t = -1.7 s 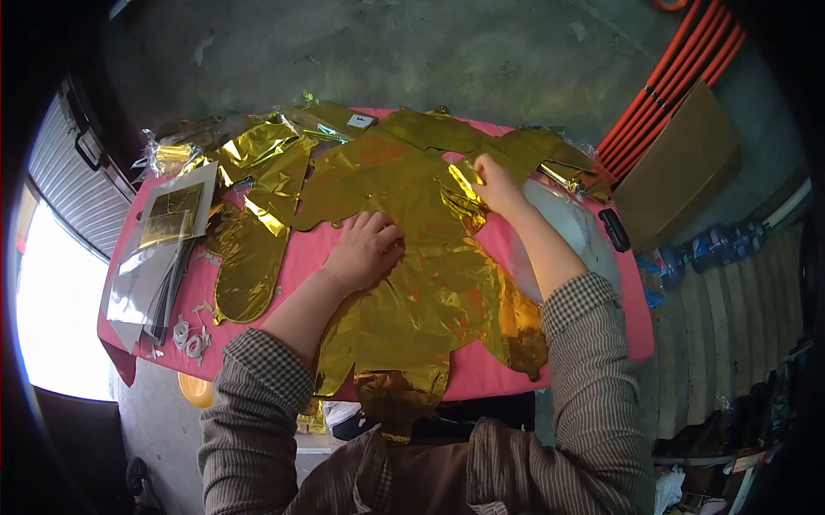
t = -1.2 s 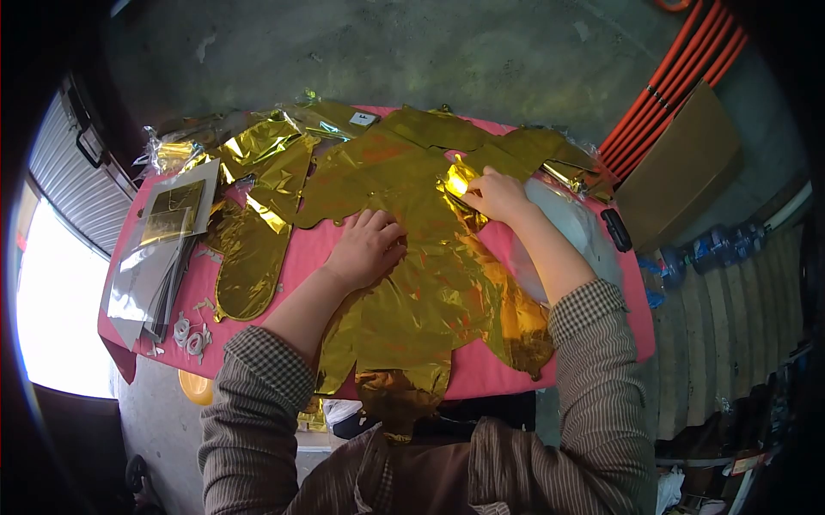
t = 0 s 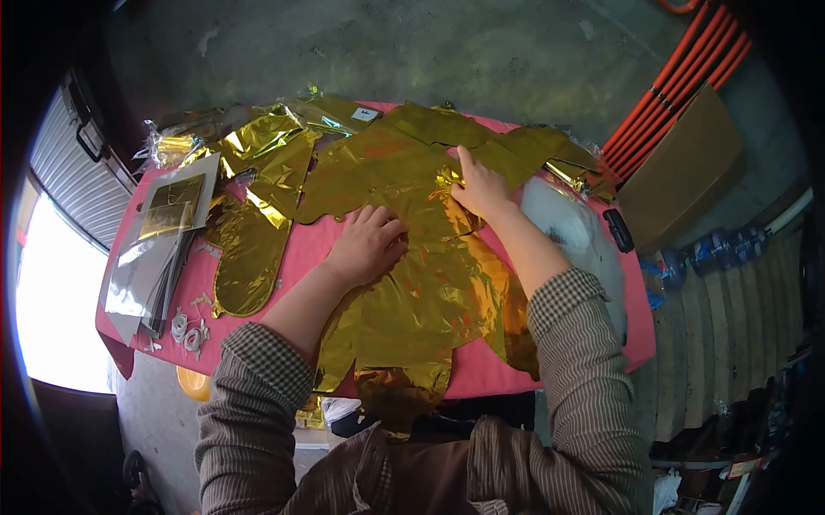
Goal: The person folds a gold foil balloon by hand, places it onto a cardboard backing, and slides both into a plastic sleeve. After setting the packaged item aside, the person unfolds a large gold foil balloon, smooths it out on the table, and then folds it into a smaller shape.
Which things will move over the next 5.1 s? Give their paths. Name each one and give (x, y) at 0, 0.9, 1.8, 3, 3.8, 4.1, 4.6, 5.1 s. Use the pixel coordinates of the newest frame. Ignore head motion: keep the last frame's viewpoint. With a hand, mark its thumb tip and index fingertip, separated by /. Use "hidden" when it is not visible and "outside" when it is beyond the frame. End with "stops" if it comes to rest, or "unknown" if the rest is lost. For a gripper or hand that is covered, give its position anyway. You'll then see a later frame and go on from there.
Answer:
large gold foil balloon: (419, 268) (419, 269) (420, 265) (424, 283) (435, 282) (422, 285) (425, 298) (421, 288)
left hand: (400, 247)/(404, 231) (400, 247)/(404, 230) (401, 249)/(404, 231) (399, 247)/(402, 233) (402, 248)/(403, 232) (396, 243)/(399, 230) (379, 248)/(391, 224) (379, 247)/(393, 230)
right hand: (459, 185)/(465, 175) (464, 165)/(465, 160) (494, 174)/(499, 179) (482, 315)/(467, 314) (667, 43)/(627, 16) (489, 324)/(460, 315) (481, 425)/(442, 389) (403, 324)/(404, 271)

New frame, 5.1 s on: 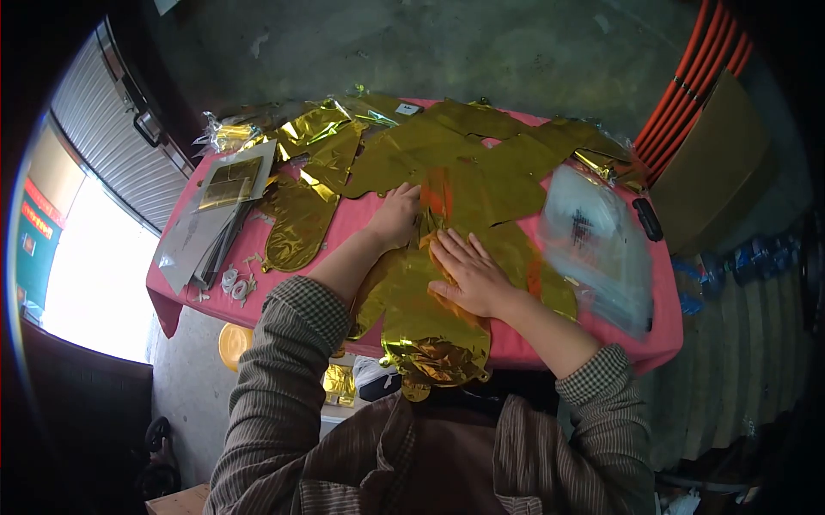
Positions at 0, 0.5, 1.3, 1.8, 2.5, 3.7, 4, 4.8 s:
large gold foil balloon: (451, 257) (428, 266) (422, 258) (418, 261) (412, 265) (444, 249) (449, 247) (462, 242)
left hand: (416, 221)/(429, 207) (391, 232)/(393, 225) (384, 278)/(393, 267) (384, 277)/(390, 265) (381, 274)/(391, 265) (432, 229)/(435, 222) (448, 213)/(449, 210) (453, 215)/(455, 204)

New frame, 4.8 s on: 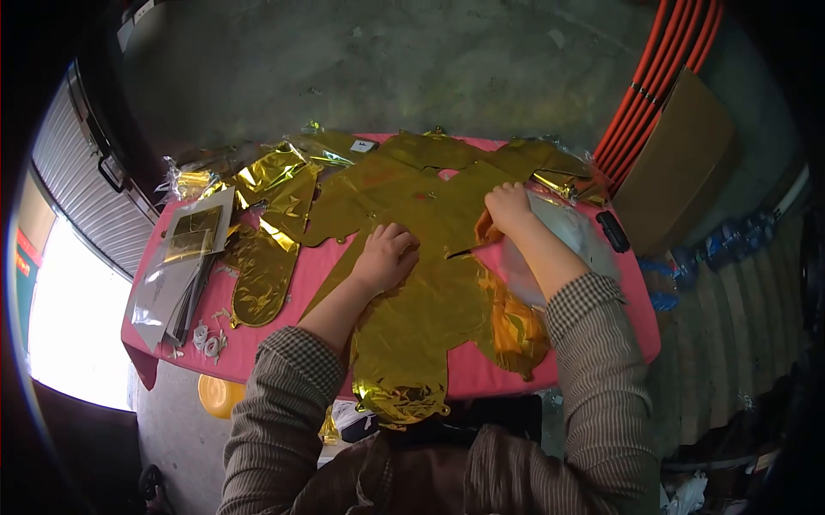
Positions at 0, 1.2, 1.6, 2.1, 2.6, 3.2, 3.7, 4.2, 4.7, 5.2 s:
large gold foil balloon: (425, 281) (426, 283) (426, 286) (425, 286) (422, 287) (418, 292) (423, 290) (426, 297) (424, 299) (410, 303)
left hand: (413, 256)/(414, 244) (420, 261)/(422, 241) (421, 258)/(431, 238) (422, 260)/(431, 240) (421, 259)/(431, 239) (421, 260)/(429, 239) (429, 255)/(438, 244) (427, 254)/(436, 242) (427, 253)/(437, 240) (427, 253)/(434, 235)
right hand: (496, 209)/(494, 205) (472, 260)/(484, 254) (479, 270)/(486, 261) (458, 255)/(470, 249) (464, 245)/(462, 248) (422, 298)/(438, 254) (421, 296)/(439, 250) (474, 267)/(485, 251) (451, 266)/(450, 245) (456, 234)/(455, 230)

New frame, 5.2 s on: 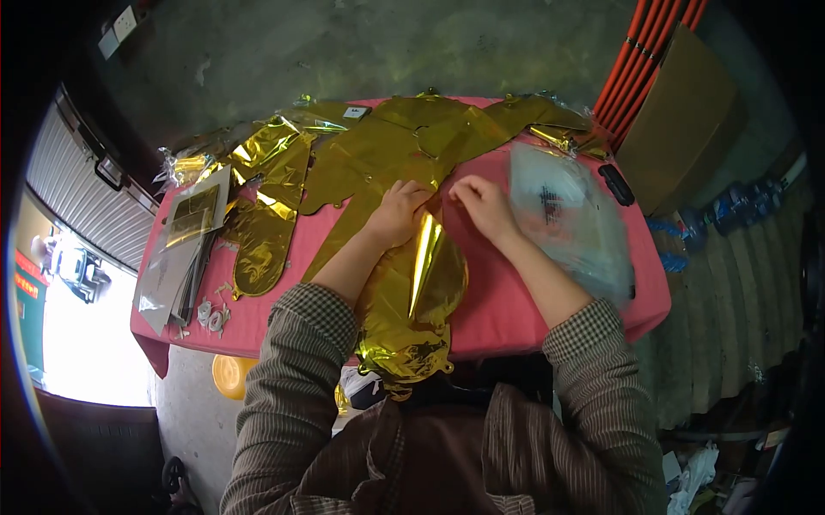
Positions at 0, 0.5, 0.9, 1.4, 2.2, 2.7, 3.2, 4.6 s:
left hand: (424, 209)/(430, 191) (424, 220)/(428, 193) (424, 213)/(424, 209) (425, 213)/(423, 212) (425, 214)/(432, 201) (424, 215)/(430, 203) (422, 210)/(422, 204) (415, 208)/(416, 204)
right hand: (452, 187)/(451, 184) (401, 187)/(402, 157) (448, 162)/(446, 160) (425, 155)/(437, 156) (446, 163)/(462, 173) (463, 217)/(464, 216) (445, 195)/(443, 188) (410, 287)/(416, 240)

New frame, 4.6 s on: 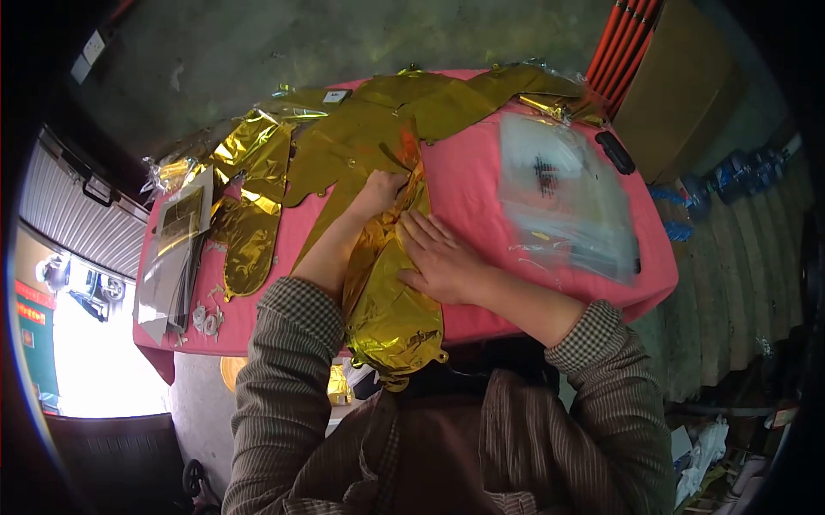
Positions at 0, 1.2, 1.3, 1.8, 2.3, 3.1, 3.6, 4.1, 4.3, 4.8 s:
large gold foil balloon: (392, 251) (390, 240) (390, 242) (391, 241) (387, 244) (377, 255) (357, 261) (356, 270) (358, 271) (381, 262)
left hand: (402, 189)/(403, 185) (424, 176)/(420, 147) (424, 177)/(420, 149) (415, 166)/(417, 145) (406, 159)/(414, 139) (374, 237)/(373, 207) (286, 339)/(259, 334) (287, 338)/(267, 312) (291, 332)/(272, 306) (385, 348)/(396, 310)

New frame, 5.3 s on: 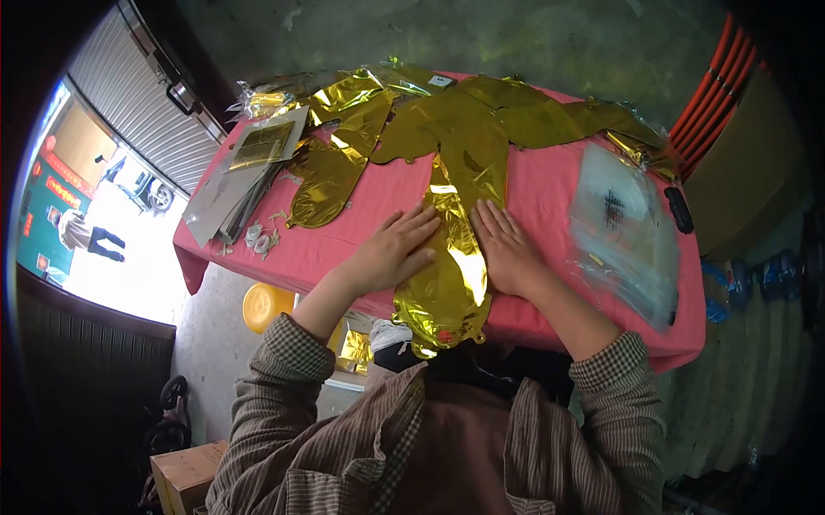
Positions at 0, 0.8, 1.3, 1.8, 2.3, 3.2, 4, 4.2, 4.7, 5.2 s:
large gold foil balloon: (454, 238) (456, 235) (453, 233) (451, 239) (451, 238) (454, 235) (451, 243) (464, 220) (465, 189) (465, 190)
left hand: (428, 251)/(435, 214) (441, 274)/(452, 219) (444, 251)/(448, 203) (402, 269)/(408, 231) (392, 307)/(403, 255) (417, 237)/(435, 225) (417, 244)/(430, 237) (423, 229)/(433, 219) (431, 215)/(426, 210) (430, 206)/(423, 186)
right hand: (481, 253)/(476, 209) (474, 239)/(475, 201) (465, 255)/(466, 213) (464, 255)/(467, 211) (464, 255)/(467, 211) (464, 255)/(466, 212) (481, 267)/(471, 255) (481, 241)/(477, 231) (481, 210)/(485, 213) (491, 215)/(495, 216)

